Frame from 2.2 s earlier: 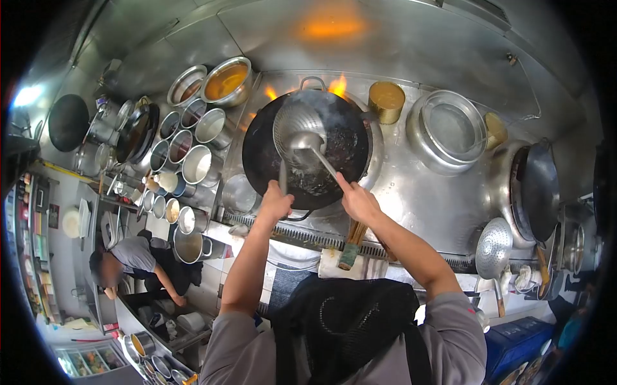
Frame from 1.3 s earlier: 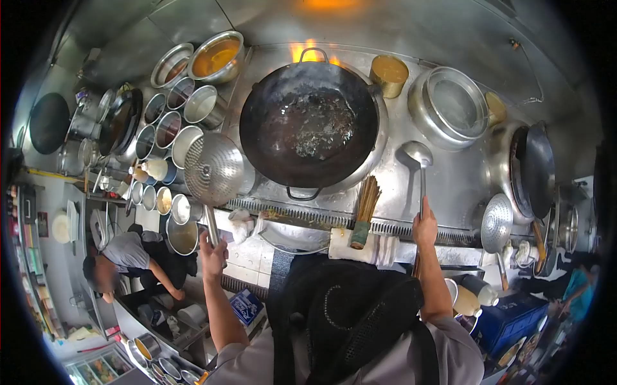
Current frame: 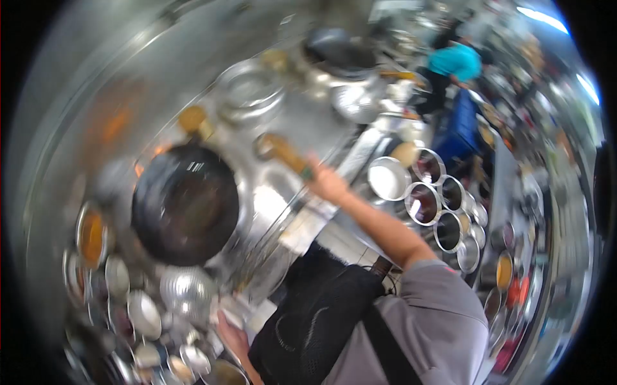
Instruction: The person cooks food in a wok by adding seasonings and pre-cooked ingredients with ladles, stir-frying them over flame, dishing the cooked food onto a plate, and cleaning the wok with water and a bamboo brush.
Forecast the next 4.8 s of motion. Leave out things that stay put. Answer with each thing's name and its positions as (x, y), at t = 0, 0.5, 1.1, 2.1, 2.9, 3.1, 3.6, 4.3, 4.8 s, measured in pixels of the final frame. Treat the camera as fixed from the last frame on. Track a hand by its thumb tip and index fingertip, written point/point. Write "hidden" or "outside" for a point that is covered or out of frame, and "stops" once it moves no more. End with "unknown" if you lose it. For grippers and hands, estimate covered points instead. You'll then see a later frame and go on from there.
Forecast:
bamboo wok brush: (289, 157) (276, 188) (184, 239) (206, 225) (133, 210) (138, 238) (204, 215) (175, 187) (191, 252)
small white cloth: (231, 312) (215, 292) (232, 253) (224, 258) stops
left hand: (218, 311)/(220, 303) (205, 291)/(216, 277) (231, 244)/(223, 242) (221, 251)/(218, 249) (227, 250)/(217, 249) (228, 250)/(220, 250) (225, 253)/(218, 248) (227, 253)/(223, 250) (221, 249)/(218, 246)
right hand: (307, 186)/(311, 156) (303, 205)/(297, 181) (209, 232)/(198, 219) (229, 204)/(215, 206) (140, 227)/(145, 214) (142, 235)/(147, 226) (224, 209)/(212, 202) (201, 190)/(189, 177) (218, 237)/(199, 232)

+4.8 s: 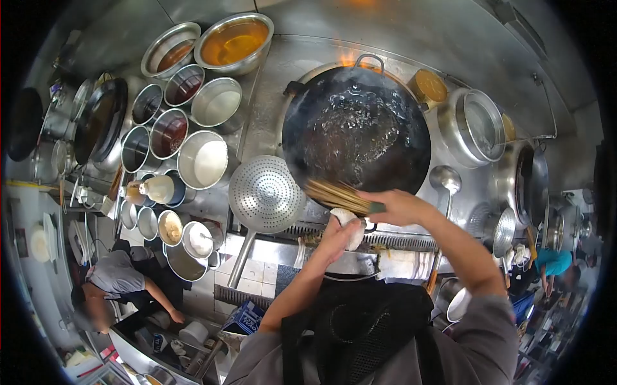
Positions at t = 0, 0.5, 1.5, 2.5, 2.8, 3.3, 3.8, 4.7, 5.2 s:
black two-handled wok: (356, 141) (355, 142) (355, 143) (356, 142) (357, 141) (361, 144) (422, 142) (352, 138) (354, 138)
bamboo wok brush: (343, 198) (355, 174) (358, 126) (418, 180) (446, 203) (445, 241) (466, 184) (507, 180) (469, 235)
small white cloth: (348, 226) (347, 228) (348, 228) (345, 226) (346, 227) (362, 244) (397, 249) (341, 223) (344, 224)
left hand: (358, 221)/(354, 211) (357, 224)/(353, 214) (355, 224)/(353, 214) (354, 221)/(350, 212) (355, 221)/(353, 213) (373, 239)/(362, 227) (400, 248)/(395, 233) (348, 216)/(339, 204) (354, 220)/(350, 209)
right hand: (374, 217)/(362, 188) (377, 195)/(376, 170) (366, 157)/(373, 138) (432, 210)/(431, 186) (441, 237)/(461, 220) (451, 278)/(457, 257) (500, 216)/(479, 190) (494, 221)/(519, 208) (456, 275)/(482, 260)

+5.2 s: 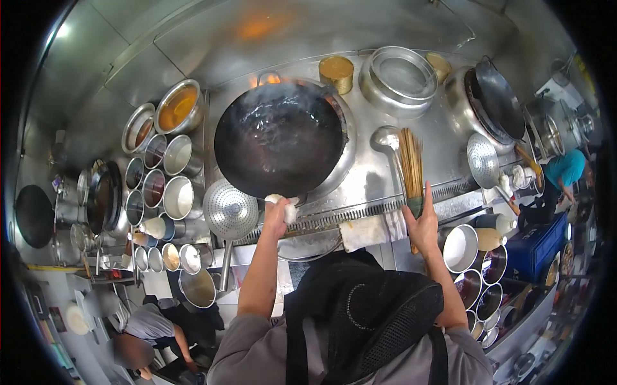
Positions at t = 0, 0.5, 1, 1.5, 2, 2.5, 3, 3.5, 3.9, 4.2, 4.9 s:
black two-handled wok: (279, 141) (294, 139) (280, 137) (286, 138) (284, 138) (289, 133) (289, 133) (289, 133) hidden hidden hidden
bamboo wok brush: (412, 172) (375, 145) (374, 77) (259, 157) (334, 113) (375, 169) (376, 197) (376, 197) hidden hidden hidden
small white cloth: (282, 207) (294, 227) (279, 205) (288, 206) (284, 208) (246, 255) (253, 253) hidden hidden hidden hidden
left hand: (289, 200)/(285, 194) (304, 226)/(287, 215) (282, 200)/(272, 195) (285, 198)/(280, 198) (281, 193)/(279, 196) (251, 255)/(246, 246) (256, 258)/(238, 237) (404, 370)/(430, 360) outside outside (509, 375)/(514, 373)
right hand: (404, 213)/(428, 187) (381, 188)/(388, 162) (381, 103)/(380, 81) (264, 163)/(264, 141) (333, 134)/(328, 116) (363, 187)/(379, 175) (365, 298)/(359, 284) outside outside outside outside

